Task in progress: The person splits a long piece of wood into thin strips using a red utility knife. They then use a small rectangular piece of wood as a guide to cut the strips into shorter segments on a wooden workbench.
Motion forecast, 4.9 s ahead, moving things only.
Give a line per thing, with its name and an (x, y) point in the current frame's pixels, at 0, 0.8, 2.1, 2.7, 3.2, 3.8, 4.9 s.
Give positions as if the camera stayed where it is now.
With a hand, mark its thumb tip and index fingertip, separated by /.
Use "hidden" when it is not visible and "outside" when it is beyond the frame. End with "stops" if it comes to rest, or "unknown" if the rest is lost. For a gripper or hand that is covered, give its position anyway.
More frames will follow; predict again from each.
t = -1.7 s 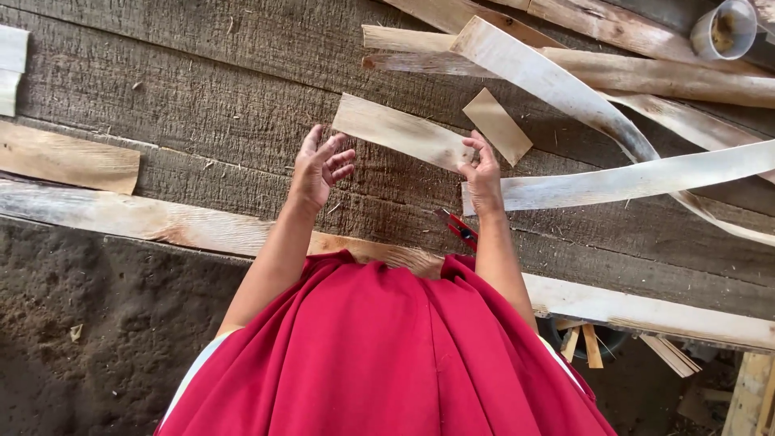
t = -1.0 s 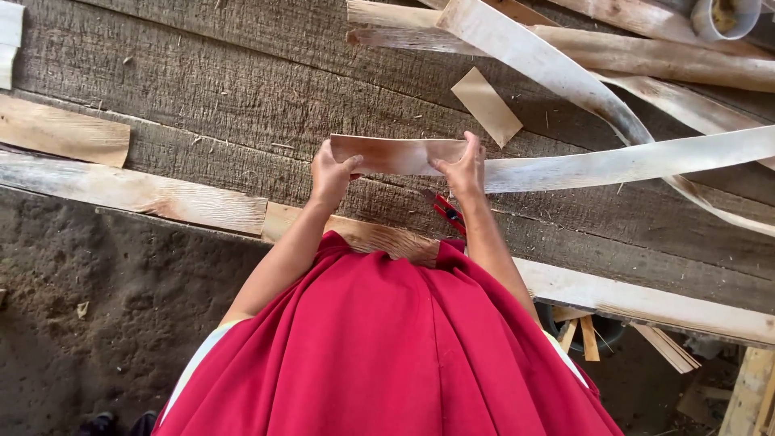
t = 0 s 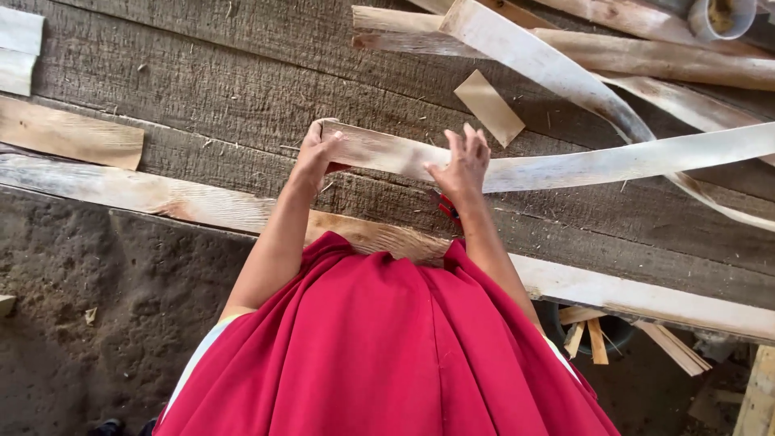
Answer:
short pale wood strip: (390, 153) (342, 123) (283, 113) stops
long pale wood strip: (630, 161) (630, 161) (667, 155) (614, 155) (606, 150) (632, 166) (576, 171)
red utility knife: (447, 207) (447, 207) (548, 196) (523, 148) (530, 130) (528, 161) (506, 186)
small tan rectangular wood guide: (489, 108) (489, 108) (489, 108) (489, 108) (486, 95) (499, 115) (496, 147)
left hand: (343, 132)/(336, 121) (303, 109)/(317, 114) (480, 180)/(494, 153) (423, 166)/(438, 153) (447, 195)/(451, 153) (466, 173)/(464, 170) (451, 183)/(456, 153)
right hand: (426, 165)/(447, 135) (356, 173)/(381, 139) (530, 196)/(541, 190) (486, 142)/(500, 121) (493, 131)/(513, 102) (488, 166)/(522, 135) (477, 187)/(509, 162)

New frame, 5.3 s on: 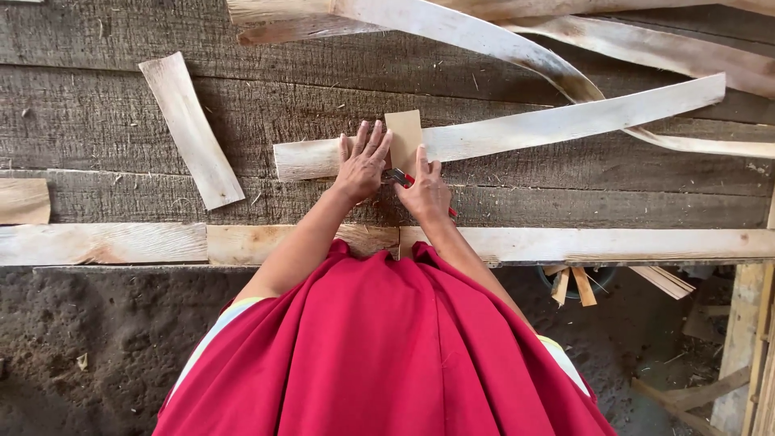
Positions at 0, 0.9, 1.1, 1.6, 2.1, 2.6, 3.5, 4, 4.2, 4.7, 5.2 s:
long pale wood strip: (509, 133) (521, 133) (527, 132) (535, 132) (530, 130) (528, 131) (524, 132) (519, 134) stops
red utility knife: (420, 191) (425, 181) (440, 175) (430, 179) (442, 175) (427, 150) (435, 185) (436, 180) (430, 161) (437, 181) hidden
left hand: (385, 161)/(390, 132) (395, 177)/(398, 139) (399, 178)/(407, 143) (404, 182)/(408, 146) (401, 178)/(407, 148) (403, 188)/(406, 148) stops
right hand: (396, 185)/(422, 146) (409, 186)/(423, 152) (425, 180)/(429, 168) (413, 186)/(419, 177) (435, 152)/(436, 156) (423, 151)/(427, 146) (426, 179)/(425, 172) (432, 166)/(434, 162) (422, 151)/(426, 149) (419, 149)/(420, 147) (428, 185)/(425, 190)

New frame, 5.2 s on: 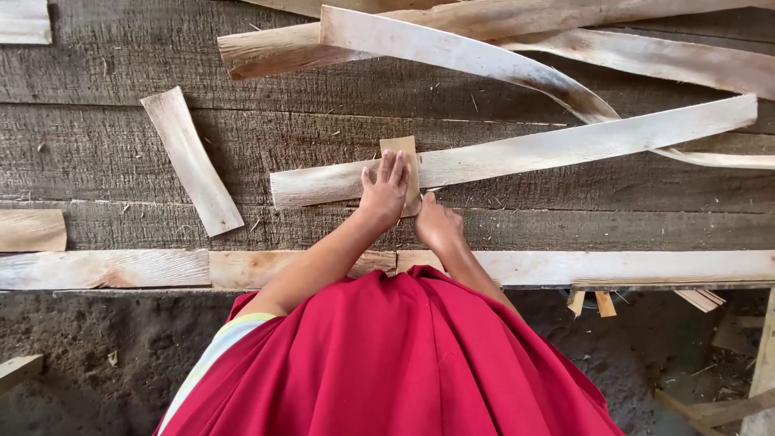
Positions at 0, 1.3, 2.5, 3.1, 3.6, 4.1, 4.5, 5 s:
long pale wood strip: (521, 154) (522, 154) (519, 153) (519, 153) (514, 156) (515, 159) (518, 172) (577, 198)
red utility knife: hidden (439, 236) (433, 210) (464, 224) (485, 234) (509, 236) stops
small tan rectangular wood guide: (402, 174) (403, 173) (402, 173) (403, 174) (406, 173) (422, 152) (429, 129) (429, 129)
left hand: (400, 206)/(406, 172) (401, 205)/(407, 168) (403, 205)/(408, 170) (401, 206)/(407, 169) (401, 201)/(407, 168) (387, 179)/(384, 143) (420, 177)/(412, 168) (452, 186)/(429, 187)
right hand: (426, 210)/(424, 213) (422, 197)/(425, 194) (416, 175)/(418, 171) (428, 215)/(428, 211) (462, 216)/(465, 208) (411, 190)/(415, 192) (462, 183)/(477, 194) (494, 184)/(489, 173)

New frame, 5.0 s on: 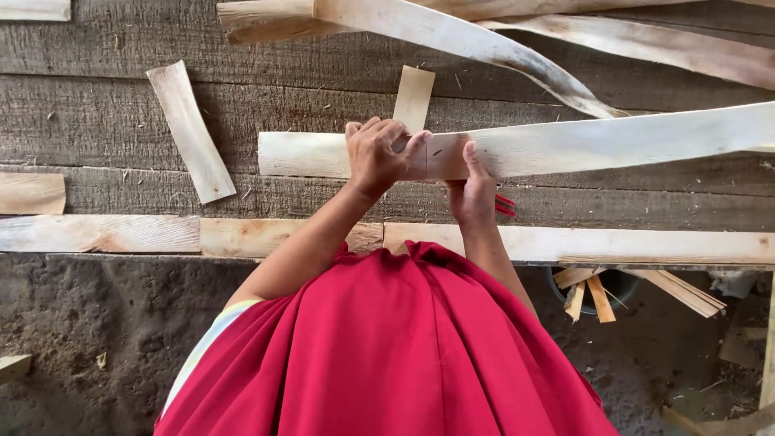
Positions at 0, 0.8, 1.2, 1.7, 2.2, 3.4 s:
long pale wood strip: (545, 148) (570, 115) (549, 123) (540, 117) (593, 43) (591, 67)
short pale wood strip: hidden hidden hidden hidden (328, 176) (403, 148)
left hand: (427, 138)/(406, 141) (438, 154)/(429, 156) (429, 159)/(414, 158) (416, 168)/(404, 168) (395, 153)/(396, 147) (339, 116)/(338, 116)
right hand: (470, 145)/(467, 138) (451, 157)/(467, 142) (440, 168)/(467, 150) (425, 170)/(443, 151) (448, 135)/(458, 153) (485, 152)/(482, 134)

